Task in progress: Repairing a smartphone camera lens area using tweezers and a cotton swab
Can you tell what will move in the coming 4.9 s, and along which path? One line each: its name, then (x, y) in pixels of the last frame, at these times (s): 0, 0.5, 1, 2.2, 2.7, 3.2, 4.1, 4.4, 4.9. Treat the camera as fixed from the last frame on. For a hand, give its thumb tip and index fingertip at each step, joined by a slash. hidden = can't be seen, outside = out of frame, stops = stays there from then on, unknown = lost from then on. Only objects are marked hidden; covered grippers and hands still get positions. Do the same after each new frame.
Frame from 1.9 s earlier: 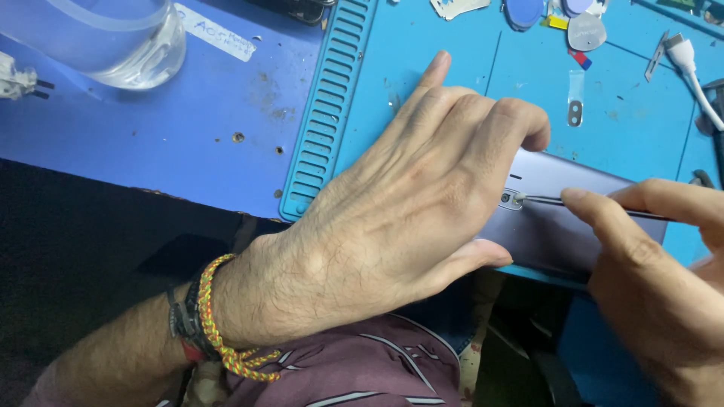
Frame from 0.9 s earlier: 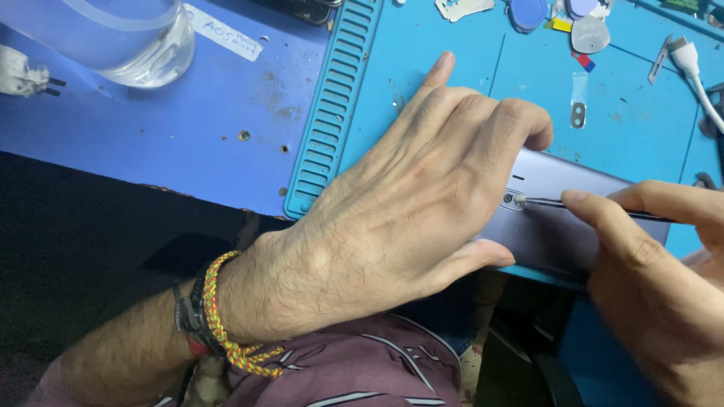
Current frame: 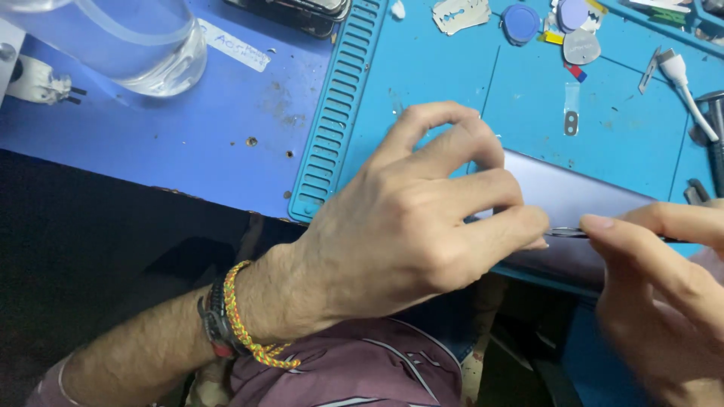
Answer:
black curved-tip tweezers: (617, 235) (632, 220) (622, 214) (713, 240) (716, 244) (645, 225) (611, 220) (594, 220) (594, 219)
small white cotton wad: (398, 10) (398, 10) (398, 10) hidden hidden hidden hidden hidden (521, 202)
left hand: (550, 224)/(519, 221) (535, 189)/(506, 187) (536, 166)/(463, 187) outside (474, 89)/(395, 135) (519, 146)/(470, 164) (536, 201)/(483, 203) (509, 184)/(502, 189) (525, 214)/(508, 190)
right hand: (614, 215)/(594, 225) (633, 207)/(627, 203) (617, 203)/(613, 195) (696, 230)/(713, 204) (700, 233)/(714, 208) (629, 214)/(644, 205) (599, 204)/(611, 200) (583, 199)/(590, 200) (580, 195)/(589, 202)

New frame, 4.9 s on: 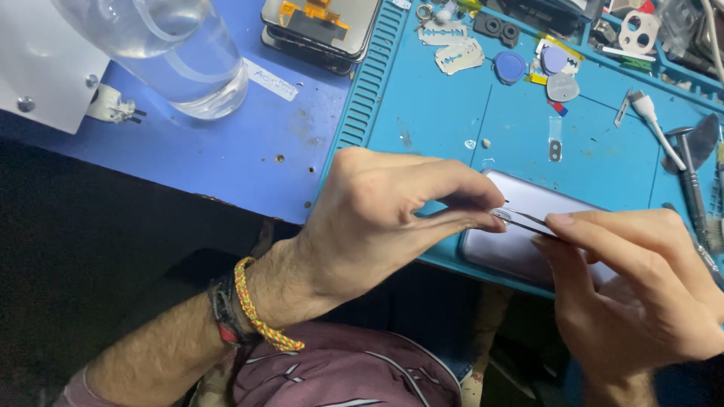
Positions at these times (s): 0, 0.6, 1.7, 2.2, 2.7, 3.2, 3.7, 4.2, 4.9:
left hand: (505, 224)/(490, 204) (500, 219)/(484, 216) (487, 288)/(514, 128) (487, 285)/(513, 127) stops
right hand: (556, 213)/(563, 218) (552, 210)/(542, 222) (564, 214)/(534, 229) (562, 215)/(535, 228) (589, 234)/(539, 226) (565, 253)/(531, 229) (584, 246)/(542, 230) (577, 220)/(545, 229) (583, 223)/(544, 229)

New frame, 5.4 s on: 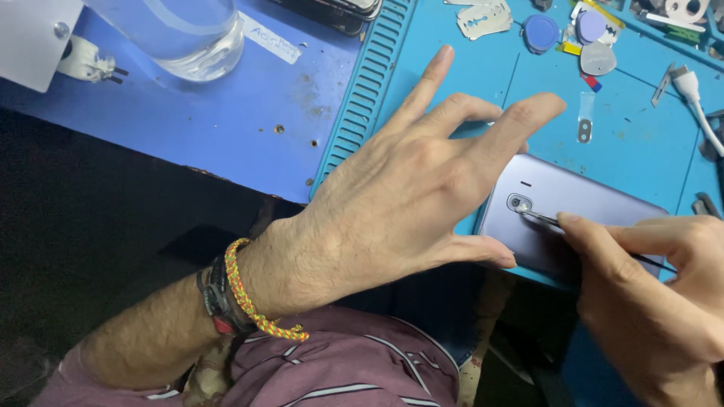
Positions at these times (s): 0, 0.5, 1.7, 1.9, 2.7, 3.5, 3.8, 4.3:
black curved-tip tweezers: (597, 239) (598, 237) (595, 225) (599, 221) (598, 215) (594, 230) (577, 238) (576, 236)
right hand: (603, 213)/(562, 221) (596, 220)/(570, 220) (598, 224)/(569, 209) (609, 220)/(573, 206) (587, 220)/(564, 201) (583, 216)/(561, 211) (594, 224)/(558, 218) (603, 206)/(561, 215)

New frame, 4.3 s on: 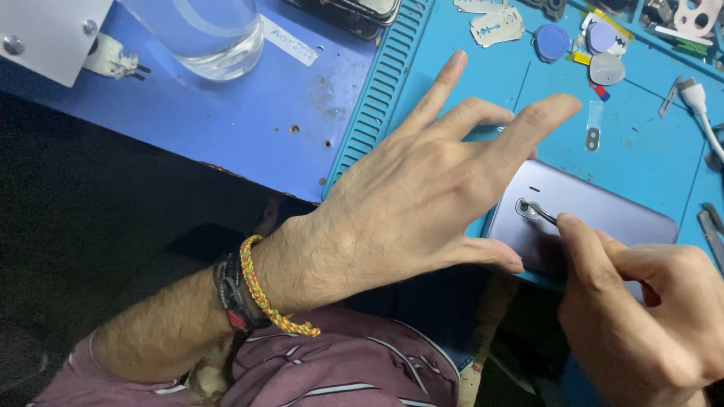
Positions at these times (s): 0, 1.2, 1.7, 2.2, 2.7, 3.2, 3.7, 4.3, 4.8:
black curved-tip tweezers: (584, 241) (589, 240) (631, 228) (596, 243) (598, 234) (596, 245) (596, 241) (599, 243) (605, 246)
small white cotton wad: (525, 203) (517, 207) (574, 199) (528, 214) stops
left hand: (509, 278)/(564, 99) (509, 279)/(572, 103) (509, 283)/(569, 99) (512, 280)/(573, 99) (511, 280)/(571, 101) (511, 280)/(574, 101) (511, 284)/(576, 101) (534, 280)/(589, 96) (545, 280)/(592, 98)
right hand: (611, 212)/(569, 220) (576, 223)/(563, 222) (618, 229)/(607, 222) (586, 229)/(576, 225) (582, 228)/(575, 223) (583, 229)/(574, 224) (576, 233)/(573, 225) (602, 234)/(580, 227) (604, 236)/(587, 225)

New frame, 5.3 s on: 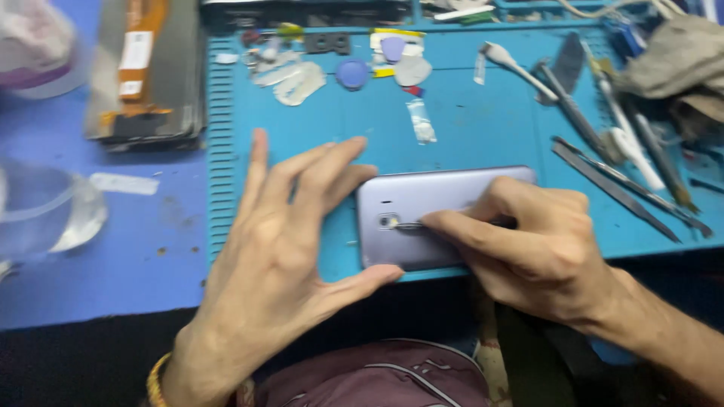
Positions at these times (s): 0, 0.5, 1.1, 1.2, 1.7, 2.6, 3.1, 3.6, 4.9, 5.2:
black curved-tip tweezers: (455, 223) (459, 225) (465, 217) (461, 220) (461, 216) (460, 216) (439, 214) (460, 214) (463, 216) (463, 206)
small white cotton wad: (393, 223) (401, 223) (404, 218) (403, 219) (405, 218) (404, 219) (386, 218) (401, 216) (404, 218) (405, 212)
left hand: (405, 274)/(354, 140) (409, 272)/(366, 149) (406, 274)/(345, 147) (405, 275)/(346, 148) (406, 275)/(340, 150) (404, 276)/(337, 149) stops
right hand: (459, 221)/(432, 216) (473, 222)/(437, 218) (456, 210)/(443, 210) (450, 211)/(441, 210) (451, 212)/(436, 206) (465, 226)/(432, 203) (460, 218)/(413, 215) (466, 208)/(428, 211) (456, 210)/(434, 209) (457, 209)/(435, 205)

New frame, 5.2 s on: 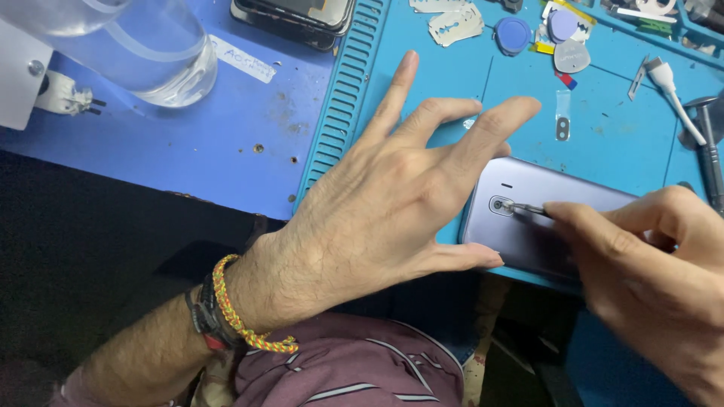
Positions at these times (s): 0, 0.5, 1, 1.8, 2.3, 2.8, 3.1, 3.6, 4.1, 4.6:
black curved-tip tweezers: (583, 220) (583, 214) (578, 226) (571, 226) (588, 227) (582, 217) (569, 223) (560, 233) (557, 239) (564, 242)
small white cotton wad: (508, 205) (508, 207) (504, 211) (502, 211) (510, 208) (506, 203) (491, 204) (495, 201) (497, 199) (504, 203)
right hand: (568, 221)/(554, 209) (563, 220)/(550, 196) (568, 224)/(550, 206) (556, 226)/(543, 209) (615, 236)/(556, 213) (579, 219)/(544, 205) (574, 220)/(532, 207) (564, 232)/(535, 218) (562, 272)/(534, 227) (560, 267)/(535, 225)

